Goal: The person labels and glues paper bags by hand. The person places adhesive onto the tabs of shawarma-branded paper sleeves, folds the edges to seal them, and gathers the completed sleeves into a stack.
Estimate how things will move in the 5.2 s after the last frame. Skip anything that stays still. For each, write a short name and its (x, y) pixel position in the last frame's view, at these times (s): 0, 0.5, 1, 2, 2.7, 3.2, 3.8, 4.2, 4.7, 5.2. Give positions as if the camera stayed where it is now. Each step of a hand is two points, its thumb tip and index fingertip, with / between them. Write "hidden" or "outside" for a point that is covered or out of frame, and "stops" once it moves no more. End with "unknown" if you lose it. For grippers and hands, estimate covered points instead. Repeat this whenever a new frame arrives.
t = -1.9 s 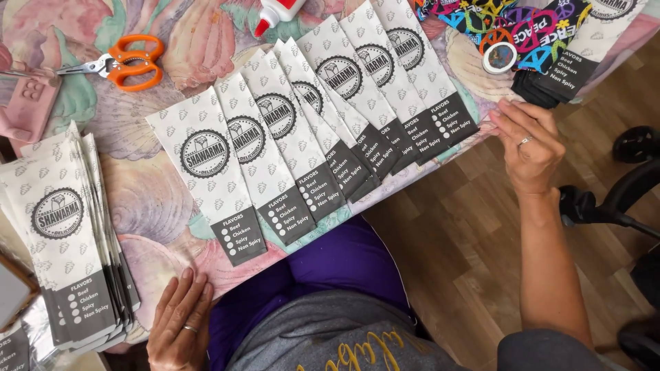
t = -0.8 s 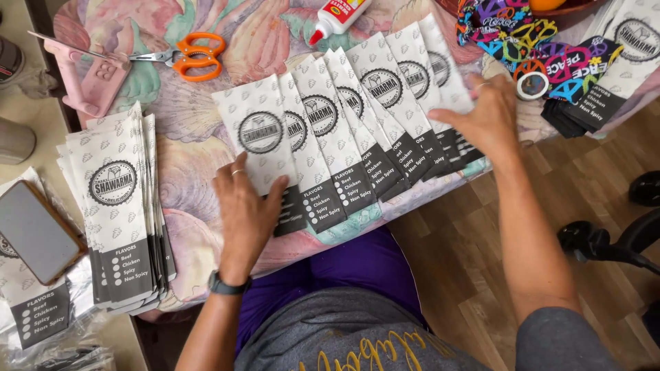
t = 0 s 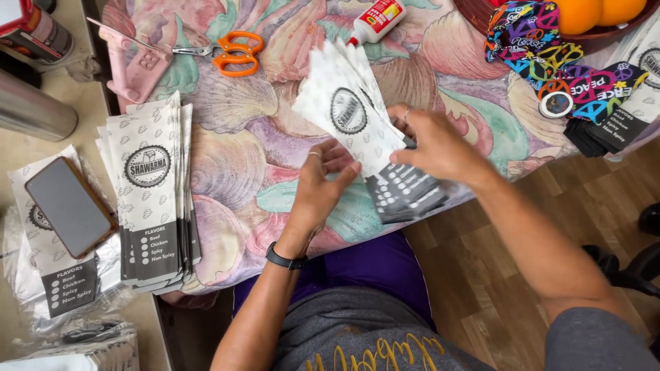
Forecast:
bunch of shawarma paper sleeves: (366, 134) (314, 143) (346, 149) (358, 154) (360, 169) stops
left hand: (360, 164)/(333, 143) (320, 153)/(307, 120) (329, 171)/(317, 135) (314, 174)/(281, 128) (313, 176)/(284, 139) (314, 177)/(285, 139) (311, 177)/(286, 141) (310, 178)/(287, 142) stops
right hand: (390, 160)/(381, 118) (412, 157)/(397, 116) (413, 170)/(421, 126) (451, 170)/(456, 134) (460, 157)/(458, 147) (459, 160)/(456, 157) (447, 159)/(452, 145) (456, 175)/(458, 145) (445, 153)/(449, 148) (448, 153)/(443, 143)

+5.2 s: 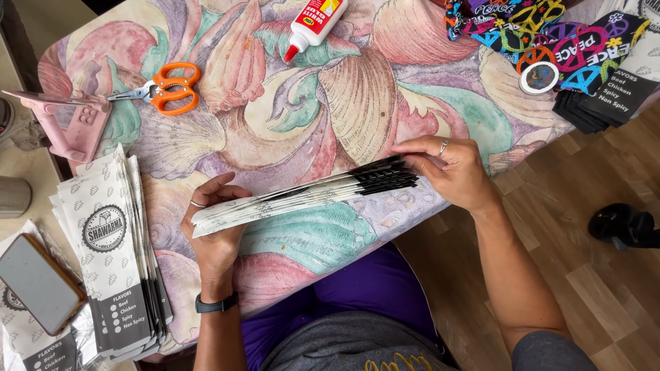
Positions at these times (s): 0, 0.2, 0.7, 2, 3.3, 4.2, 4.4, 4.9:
bunch of shawarma paper sleeves: (305, 198) (304, 201) (305, 194) (309, 203) (306, 200) (305, 197) (314, 209) (315, 222)
left hand: (254, 207)/(229, 176) (252, 207)/(229, 176) (262, 206)/(220, 172) (260, 210)/(228, 174) (260, 206)/(228, 173) (256, 217)/(221, 184) (263, 219)/(231, 189) (262, 230)/(239, 202)
right hand: (403, 156)/(394, 147) (412, 164)/(397, 158) (402, 181)/(400, 166) (419, 180)/(416, 179) (424, 168)/(419, 167) (401, 181)/(397, 160) (398, 194)/(400, 154) (416, 197)/(415, 194)

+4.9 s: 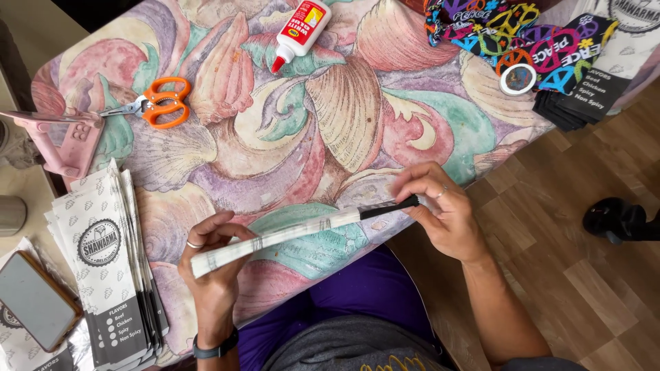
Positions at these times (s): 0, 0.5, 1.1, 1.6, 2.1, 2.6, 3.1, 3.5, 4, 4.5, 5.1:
bunch of shawarma paper sleeves: (304, 233) outside outside outside outside outside outside (341, 345) (346, 345) (334, 338) (328, 219)
left hand: (254, 243)/(229, 216) outside/(383, 352) outside outside (360, 368)/outside outside outside (346, 366)/(341, 354) (324, 352)/(317, 346) (344, 370)/(317, 265) (261, 245)/(230, 211)
right hand: (402, 205)/(401, 203) outside outside outside outside/(382, 368) outside outside/(397, 369) outside/(355, 358) (400, 338)/(403, 332) (390, 323)/(356, 299) (391, 202)/(389, 168)

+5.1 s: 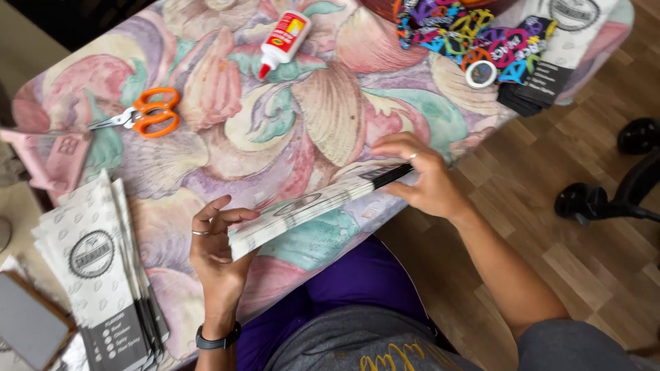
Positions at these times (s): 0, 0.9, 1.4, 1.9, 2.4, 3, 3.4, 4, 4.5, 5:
bunch of shawarma paper sleeves: (320, 206) (614, 29) hidden hidden hidden hidden hidden hidden hidden hidden
shawarma paper sleeve: hidden hidden hidden (231, 178) (290, 161) (288, 166) (288, 168) (287, 167) (314, 144) (386, 90)
shawarma paper sleeve: hidden hidden hidden (167, 216) (204, 203) (209, 203) (209, 203) (209, 203) (211, 201) (279, 173)
shawarma paper sleeve: hidden hidden hidden (101, 251) (145, 237) (172, 219) stops
left hand: (259, 235)/(227, 205) (89, 275)/(60, 263) (113, 299)/(52, 292) (222, 217)/(168, 214) (229, 235)/(191, 212) (332, 246)/(325, 241) (325, 238)/(321, 237) (319, 243)/(320, 240) (258, 258)/(261, 222) (319, 226)/(330, 194)
right hand: (376, 188)/(371, 156) (617, 29)/(648, 11) unknown

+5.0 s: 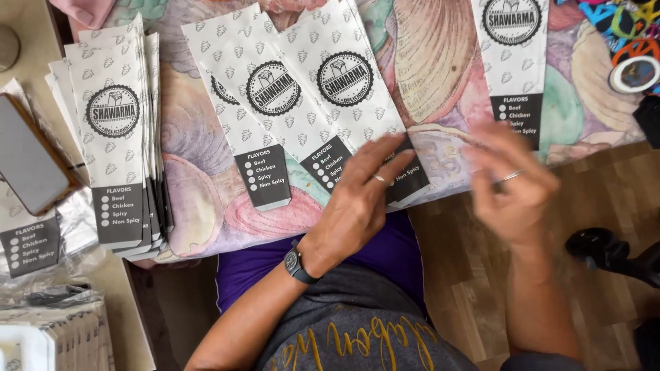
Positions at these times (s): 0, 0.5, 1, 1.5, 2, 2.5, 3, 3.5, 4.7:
shawarma paper sleeve: (358, 105) (366, 101) (375, 101) (428, 81) (441, 78) (449, 73) (445, 78) (445, 77) (511, 68)
shawarma paper sleeve: hidden hidden hidden (388, 110) (378, 103) (369, 97) (358, 97) stops
shawarma paper sleeve: hidden hidden hidden (340, 98) (363, 105) (323, 112) stops
shawarma paper sleeve: (289, 113) (279, 100) (281, 101) (242, 104) (276, 104) stops
left hand: (376, 181)/(409, 153) (378, 182)/(359, 170) (388, 182)/(360, 141) (350, 179)/(338, 148) (417, 178)/(405, 133) (430, 194)/(425, 155) (457, 188)/(450, 182) (445, 179)/(446, 174) (495, 164)/(518, 136)
right hand: (487, 157)/(464, 149) (399, 201)/(407, 172) (425, 177)/(420, 180) (472, 162)/(462, 168) (458, 176)/(462, 169) (467, 179)/(473, 171) (471, 175)/(472, 175) (469, 169)/(476, 168) (575, 139)/(572, 131)

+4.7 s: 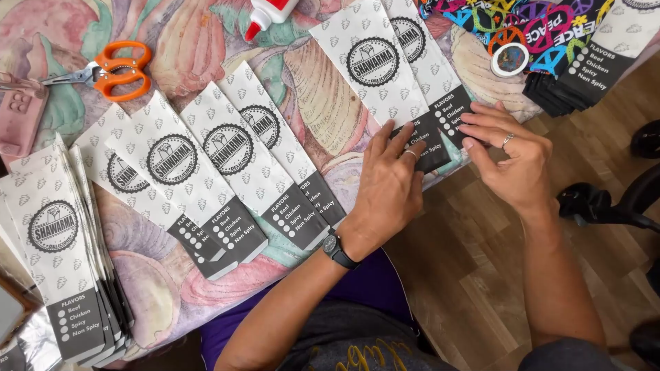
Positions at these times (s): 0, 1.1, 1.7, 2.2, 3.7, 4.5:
shawarma paper sleeve: (387, 91) (372, 91) stops
shawarma paper sleeve: (278, 147) (281, 148) (297, 137) (293, 141) (344, 108) (344, 108)
shawarma paper sleeve: (249, 173) (235, 170) (210, 180) (210, 180) (212, 178) (251, 158)
left hand: (414, 172)/(423, 142) (283, 211)/(279, 183) (337, 229)/(328, 222) (329, 224)/(325, 226) (253, 234)/(265, 205) (312, 244)/(304, 237)
right hand: (467, 133)/(461, 127) (329, 232)/(320, 216) (345, 222)/(339, 215) (343, 213)/(346, 214) (414, 166)/(415, 161) (312, 238)/(313, 236)

